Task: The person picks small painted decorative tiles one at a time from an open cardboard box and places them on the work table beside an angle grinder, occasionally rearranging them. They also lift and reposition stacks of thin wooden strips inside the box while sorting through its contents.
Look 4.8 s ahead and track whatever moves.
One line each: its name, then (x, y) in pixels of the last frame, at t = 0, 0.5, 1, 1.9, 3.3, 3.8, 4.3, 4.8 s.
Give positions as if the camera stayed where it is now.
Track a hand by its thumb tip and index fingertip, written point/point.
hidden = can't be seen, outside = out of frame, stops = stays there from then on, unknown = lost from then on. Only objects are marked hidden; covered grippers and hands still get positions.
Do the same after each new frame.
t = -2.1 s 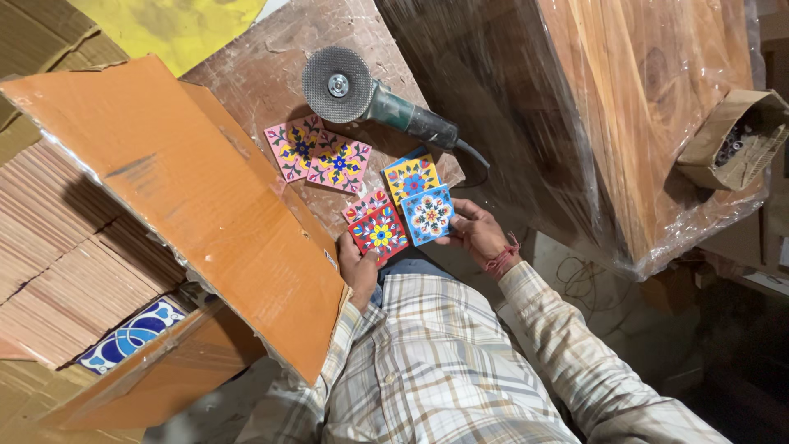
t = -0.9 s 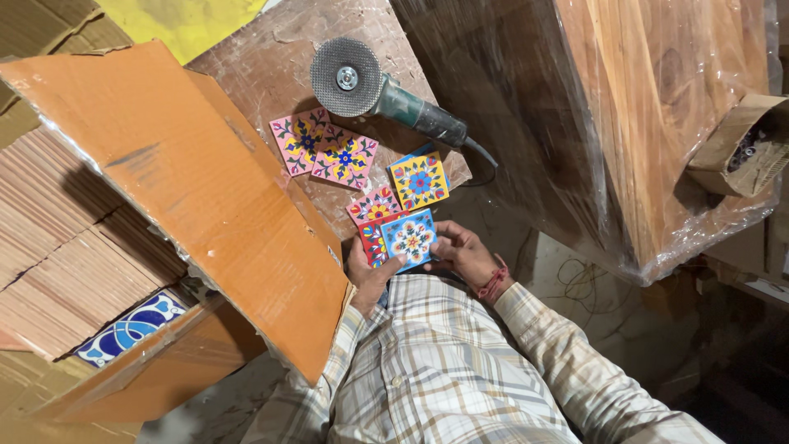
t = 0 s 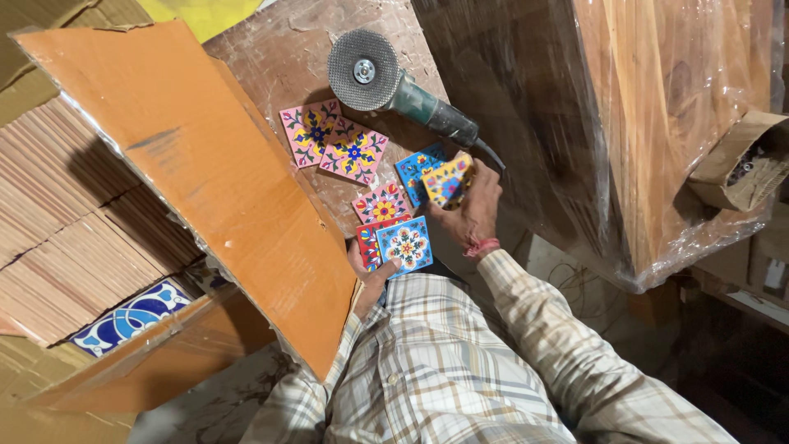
light blue tile with white flower: (406, 247) (405, 249) (404, 254) (403, 256) (429, 237) (451, 189) stops
red floral tile: (374, 245) (372, 246) (372, 251) (372, 253) (404, 241) (425, 189) stops
yellow tile with blue flower: (449, 181) (431, 176) (424, 171) (427, 174) (419, 169) stops
left hand: (403, 254)/(380, 228) (403, 256)/(376, 222) (401, 260)/(380, 229) (402, 265)/(381, 238) (428, 262)/(413, 223) (383, 228)/(375, 193) (383, 223)/(375, 186) (378, 219)/(367, 187)
right hand: (430, 202)/(471, 152) (413, 197)/(456, 150) (403, 187)/(449, 141) (407, 187)/(450, 138) (439, 231)/(434, 214) (458, 182)/(458, 161) (459, 175)/(458, 156) (462, 174)/(460, 157)

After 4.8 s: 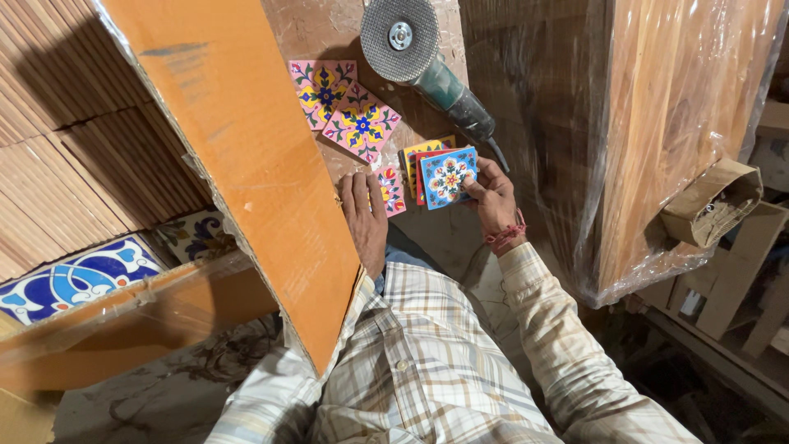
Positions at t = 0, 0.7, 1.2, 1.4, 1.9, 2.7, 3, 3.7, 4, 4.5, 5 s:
light blue tile with white flower: (450, 178) (443, 197) (443, 183) (442, 173) (450, 188) (445, 178) (441, 188) (428, 217) (453, 217) (466, 230) (456, 236)
red floral tile: (422, 176) (418, 192) (416, 181) (412, 172) (422, 188) (415, 177) (415, 186) (397, 219) (403, 216) (436, 175) (433, 170)
left hand: (371, 202)/(367, 165) (368, 200)/(367, 168) (370, 200)/(367, 163) (369, 195)/(367, 162) (369, 201)/(367, 163) (368, 199)/(367, 166) (379, 212)/(370, 170) (409, 211)/(409, 200) (403, 208)/(403, 196) (433, 172)/(428, 160) (378, 197)/(376, 161)
right hand: (463, 170)/(462, 152) (459, 192)/(457, 174) (457, 177)/(458, 158) (454, 161)/(454, 138) (461, 175)/(461, 158) (457, 169)/(458, 150) (458, 184)/(454, 166) (448, 212)/(442, 200) (472, 213)/(467, 201) (485, 231)/(483, 218) (476, 234)/(472, 221)

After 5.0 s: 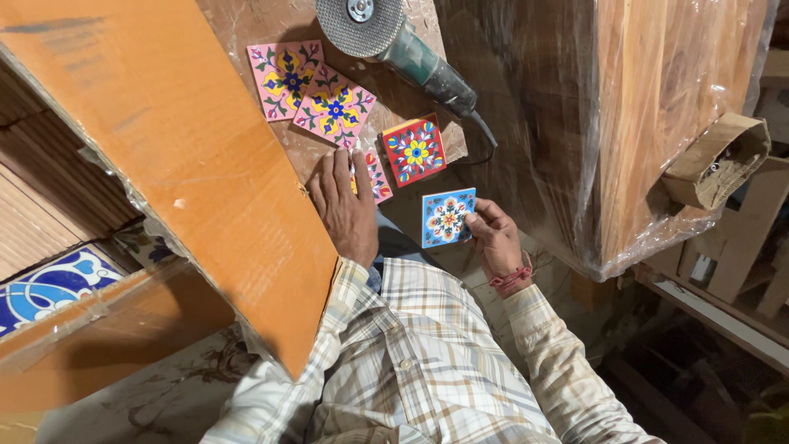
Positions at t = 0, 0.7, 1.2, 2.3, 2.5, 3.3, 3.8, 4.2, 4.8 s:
light blue tile with white flower: (449, 218) (467, 209) (412, 207) (366, 234) (366, 234) (371, 231) (375, 228) (402, 238) (399, 241)
pink tile with red and yellow flower: (366, 178) (423, 148) (416, 150) (410, 152) (410, 148) (412, 156) (418, 148) (408, 156) (419, 153)
left hand: (362, 185)/(354, 146) (416, 161)/(420, 109) (405, 202)/(395, 190) (359, 234)/(337, 204) (359, 234)/(337, 200) (360, 236)/(348, 216) (371, 221)/(365, 206) (388, 241)/(377, 212) (385, 240)/(378, 209)
right hand: (470, 215)/(465, 202) (488, 207)/(485, 193) (445, 183)/(438, 203) (408, 164)/(427, 150) (410, 162)/(424, 142) (404, 171)/(411, 141) (410, 163)/(413, 141) (412, 162)/(427, 134) (414, 150)/(426, 123)

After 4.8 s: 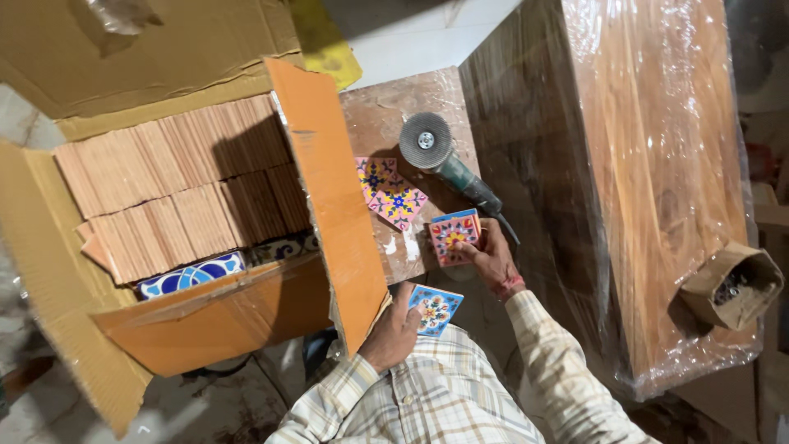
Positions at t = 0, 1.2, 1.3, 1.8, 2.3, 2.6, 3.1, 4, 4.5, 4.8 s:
light blue tile with white flower: (433, 311) (458, 325) (464, 328) (446, 305) (443, 285) (468, 243) (446, 241) (442, 250) (451, 237) (449, 235)
blue patterned tile: (455, 216) (434, 218) (435, 216) hidden hidden hidden hidden hidden hidden hidden
left hand: (421, 307)/(418, 281) (441, 322)/(440, 309) (445, 325)/(447, 311) (428, 307)/(427, 292) (422, 311)/(405, 257) (429, 342)/(415, 277) (414, 346)/(400, 281) (409, 329)/(384, 266) (409, 329)/(393, 267) (399, 329)/(380, 267)
right hand: (452, 238)/(463, 221) (420, 241)/(467, 212) (422, 237)/(468, 211) (433, 246)/(471, 216) (464, 291)/(456, 278) (477, 240)/(476, 226) (455, 235)/(452, 222) (457, 246)/(448, 237) (462, 237)/(463, 223) (452, 243)/(479, 217)

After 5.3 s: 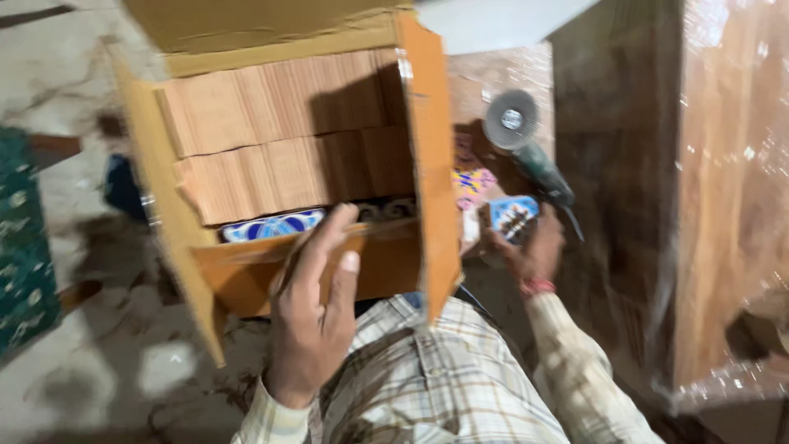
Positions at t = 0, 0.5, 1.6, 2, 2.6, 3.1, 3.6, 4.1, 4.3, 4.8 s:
blue tile with orange flowers: hidden hidden hidden (254, 145) (264, 181) (429, 168) (556, 241) (516, 241) (512, 242) (511, 251)
left hand: (347, 255)/(343, 212) (172, 230)/(147, 195) (241, 191)/(199, 152) (233, 215)/(170, 179) (246, 213)/(209, 159) (223, 217)/(205, 177) (189, 213)/(173, 179) (184, 209)/(172, 175) (184, 206)/(173, 171) (183, 202)/(171, 172)
right hand: (491, 230)/(541, 199) (364, 287)/(361, 243) (260, 179)/(273, 161) (242, 139)/(270, 141) (282, 171)/(293, 180) (504, 184)/(498, 179) (596, 236)/(606, 228) (541, 246)/(542, 237) (532, 250)/(535, 241) (533, 260)/(533, 251)

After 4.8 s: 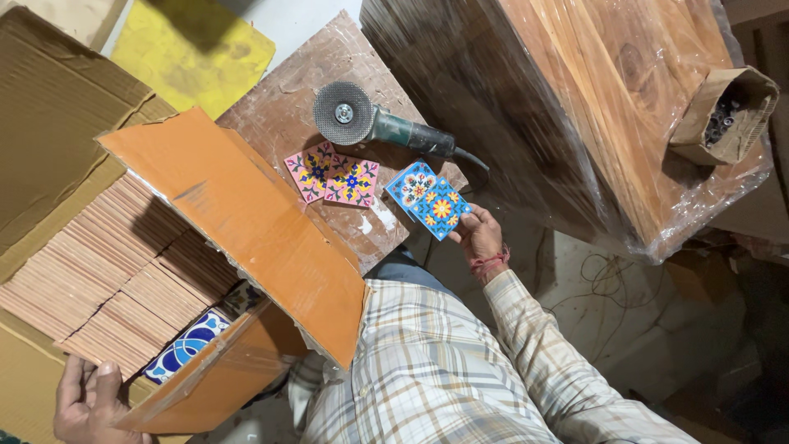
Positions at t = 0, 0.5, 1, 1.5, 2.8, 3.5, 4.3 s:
blue tile with orange flowers: (441, 208) (443, 213) (431, 200) (428, 195) (164, 324) (226, 254) (126, 318)
left hand: (110, 363)/(88, 341) (114, 365)/(90, 345) (116, 369)/(90, 349) (120, 365)/(97, 355) (178, 344)/(96, 315) (204, 338)/(113, 285) (183, 347)/(138, 334)
right hand: (463, 206)/(460, 196) (463, 210)/(460, 200) (452, 197)/(450, 187) (449, 191)/(448, 180) (167, 317)/(148, 278) (224, 248)/(213, 214) (123, 311)/(93, 291)

